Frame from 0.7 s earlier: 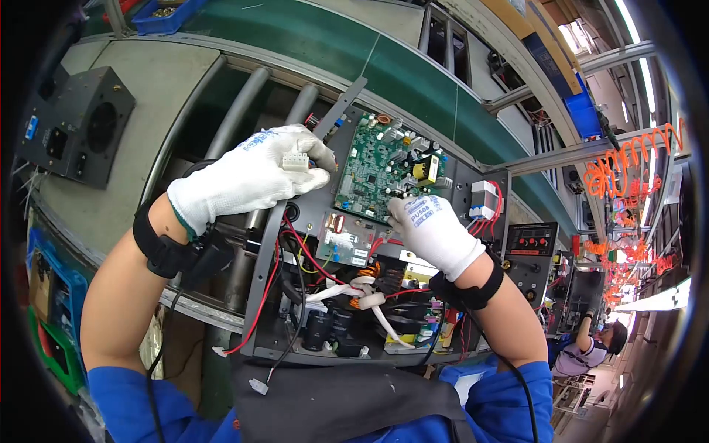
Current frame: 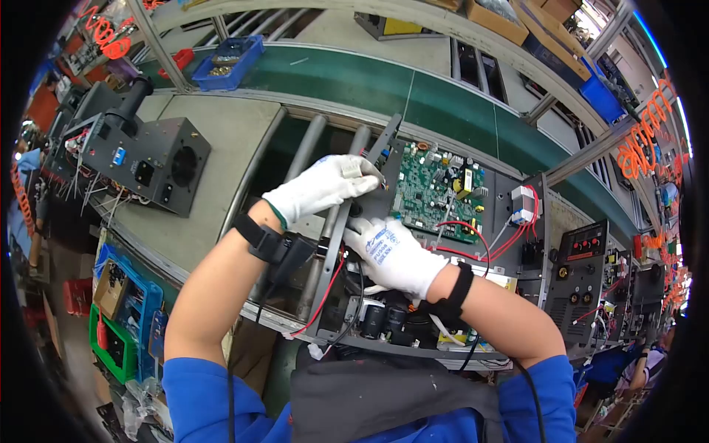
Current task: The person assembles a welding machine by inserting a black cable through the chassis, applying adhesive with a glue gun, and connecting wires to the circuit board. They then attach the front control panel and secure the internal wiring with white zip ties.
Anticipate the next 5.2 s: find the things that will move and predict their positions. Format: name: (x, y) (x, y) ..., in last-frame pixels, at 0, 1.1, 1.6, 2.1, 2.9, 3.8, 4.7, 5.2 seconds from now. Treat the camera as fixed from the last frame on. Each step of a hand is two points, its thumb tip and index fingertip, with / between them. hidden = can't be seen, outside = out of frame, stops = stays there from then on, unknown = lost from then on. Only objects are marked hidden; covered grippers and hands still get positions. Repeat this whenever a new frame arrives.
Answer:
white multi-pin connector with thin wires: (381, 183) (382, 180) (385, 184) (381, 177) (374, 167) hidden hidden hidden
red and black wire with white plug: (357, 266) (393, 230) (389, 231) (384, 205) (390, 203) (434, 144) (421, 132) (397, 176)
red and black wire with white plug: (328, 290) (328, 290) (373, 237) (375, 228) (378, 213) (415, 155) (396, 131) (383, 124)
left hand: (377, 184)/(380, 184) (375, 184)/(379, 183) (377, 190)/(378, 184) (363, 207)/(375, 186) (370, 292)/(379, 278) (422, 163)/(415, 153) (400, 139)/(397, 147) (385, 124)/(390, 132)
right hand: (366, 255)/(353, 235) (395, 233)/(387, 225) (406, 254)/(406, 262) (412, 225)/(417, 232) (409, 225)/(403, 217) (452, 122)/(435, 144) (438, 130)/(440, 118) (417, 142)/(410, 136)

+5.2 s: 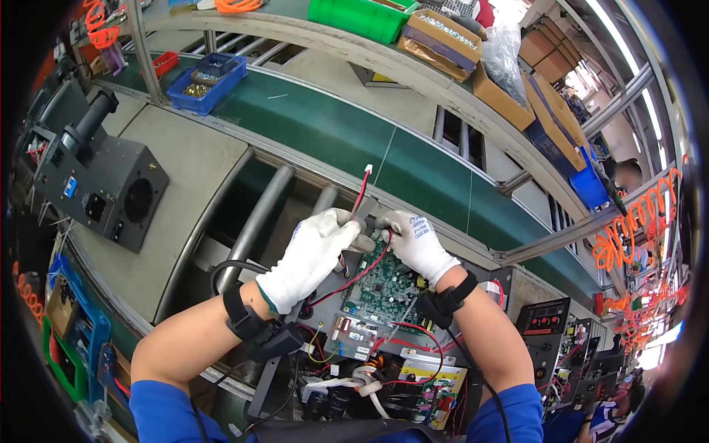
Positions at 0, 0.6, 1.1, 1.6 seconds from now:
red and black wire with white plug: (352, 217) (357, 219) (374, 232) (350, 256)
left hand: (354, 225)/(358, 229) (360, 229)/(363, 233) (371, 241)/(368, 237) (348, 240)/(346, 232)
right hand: (387, 232)/(380, 224) (383, 241)/(381, 239) (404, 221)/(400, 216) (390, 227)/(388, 222)

